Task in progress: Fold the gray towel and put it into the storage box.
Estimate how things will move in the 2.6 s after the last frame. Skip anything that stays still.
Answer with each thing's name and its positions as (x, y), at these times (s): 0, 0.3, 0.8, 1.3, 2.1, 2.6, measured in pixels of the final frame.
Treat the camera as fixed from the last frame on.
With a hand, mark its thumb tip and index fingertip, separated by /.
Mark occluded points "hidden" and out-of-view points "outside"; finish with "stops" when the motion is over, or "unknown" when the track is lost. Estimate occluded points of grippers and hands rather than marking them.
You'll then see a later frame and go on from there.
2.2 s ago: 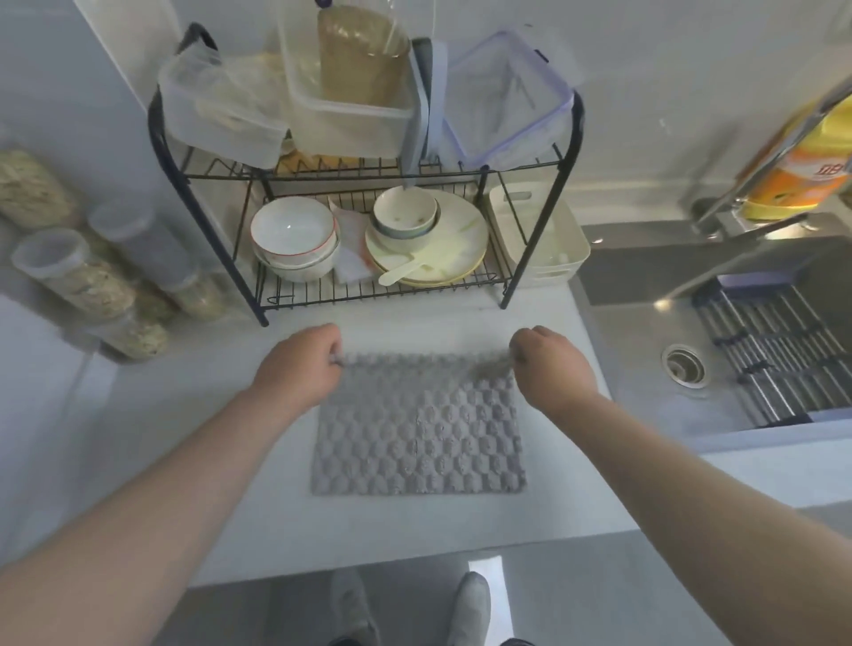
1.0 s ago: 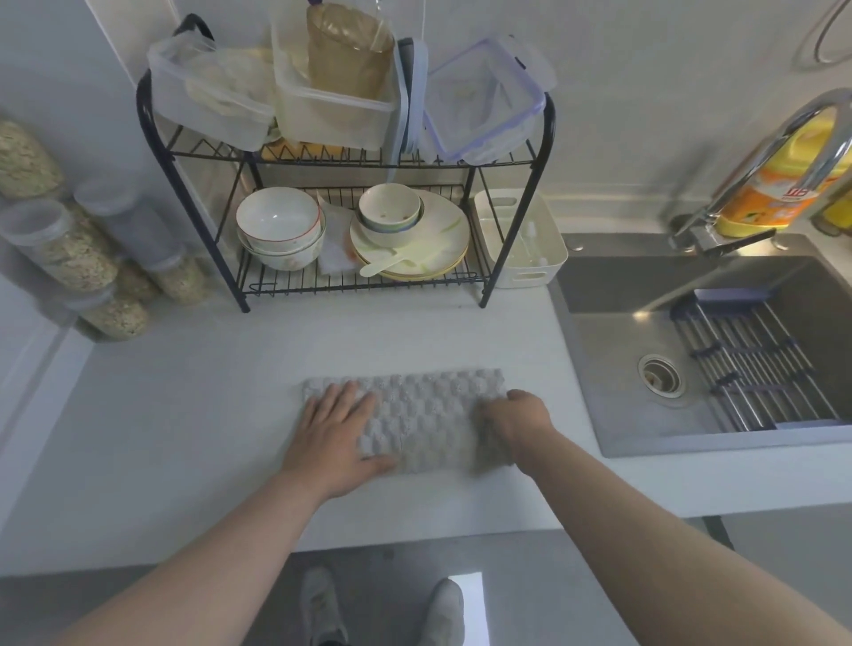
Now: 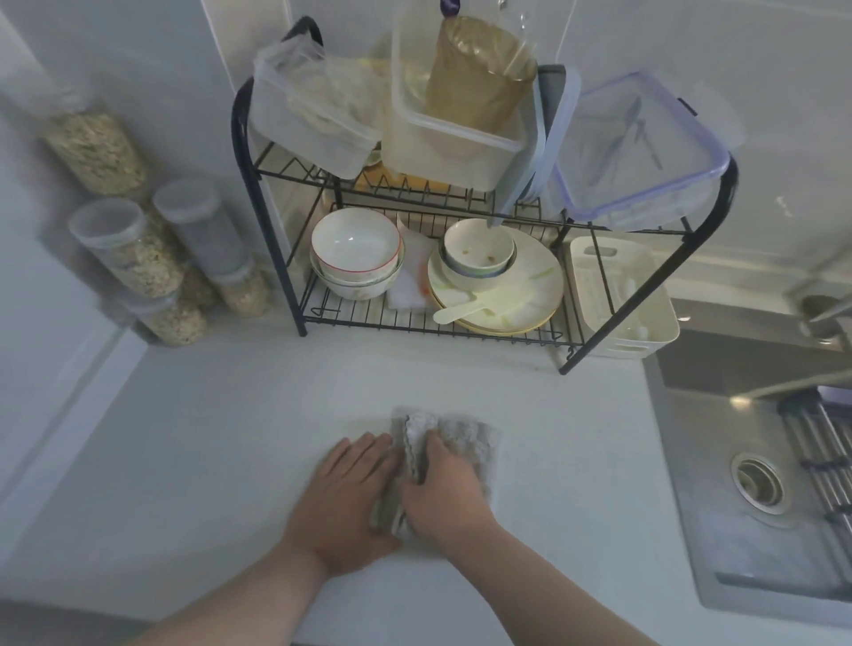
gray textured towel: (453, 456) (450, 460) (434, 484) (422, 539) (349, 438) (361, 448)
left hand: (399, 552)/(395, 462) (401, 541)/(387, 454) (371, 506)/(401, 475) (406, 505)/(422, 426) (305, 421)/(323, 403) (318, 354)/(321, 396)
right hand: (401, 474)/(422, 444) (390, 476)/(411, 456) (460, 488)/(473, 495) (442, 528)/(419, 486) (380, 442)/(381, 445) (478, 408)/(405, 435)

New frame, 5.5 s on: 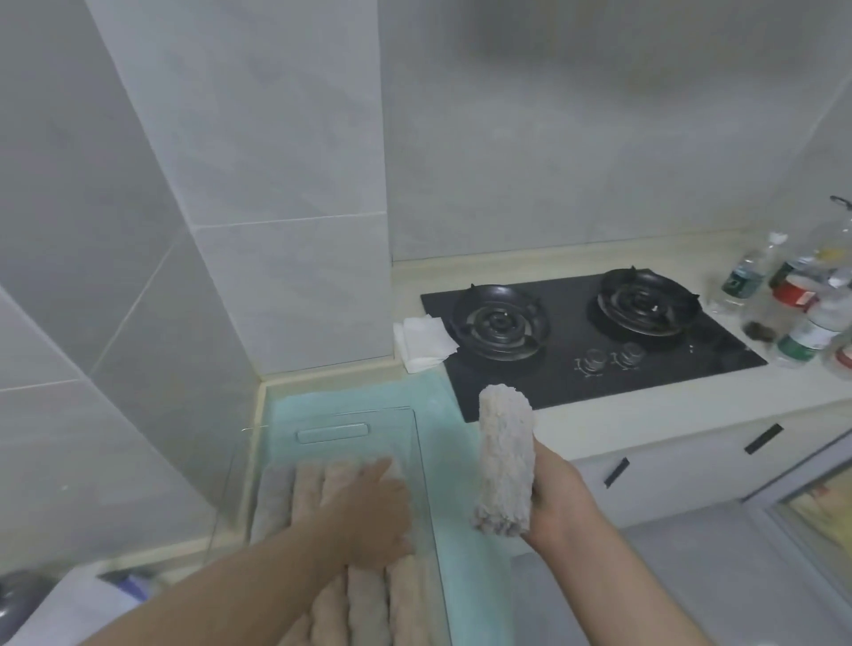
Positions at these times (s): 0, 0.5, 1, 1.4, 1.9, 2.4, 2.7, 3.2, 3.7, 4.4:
gray textured towel: hidden (459, 461) (359, 505) (357, 502) (370, 507) (386, 512) (393, 525) stops
left hand: (403, 540)/(387, 526) (383, 531)/(363, 519) (353, 542)/(370, 522) (348, 539)/(343, 534) (371, 535)/(385, 507) (349, 545)/(350, 542) (263, 559)/(270, 563) (342, 520)/(320, 517) (325, 545)/(311, 522) (328, 538)/(320, 542)

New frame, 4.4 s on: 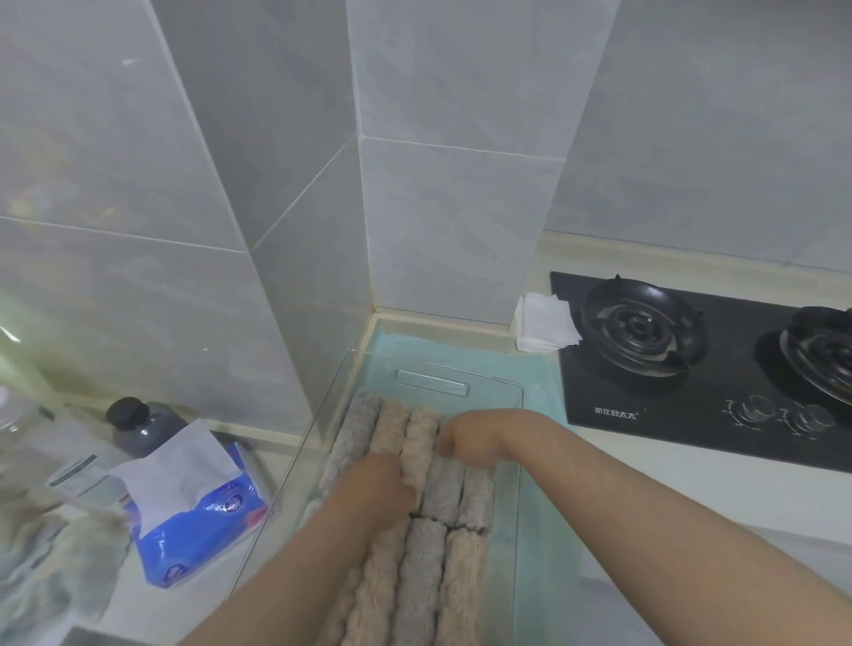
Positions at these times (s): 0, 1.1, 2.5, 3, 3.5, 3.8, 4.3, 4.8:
left hand: (404, 483)/(394, 482) (393, 496)/(384, 480) (320, 603)/(316, 615) (353, 599)/(349, 564) (361, 590)/(333, 542) (359, 587)/(341, 552) outside/(450, 623) outside
right hand: (469, 445)/(457, 449) (432, 452)/(392, 437) (439, 514)/(426, 537) (401, 453)/(362, 447) (368, 419)/(340, 423) (370, 434)/(337, 434) (480, 434)/(458, 428) (455, 516)/(420, 513)

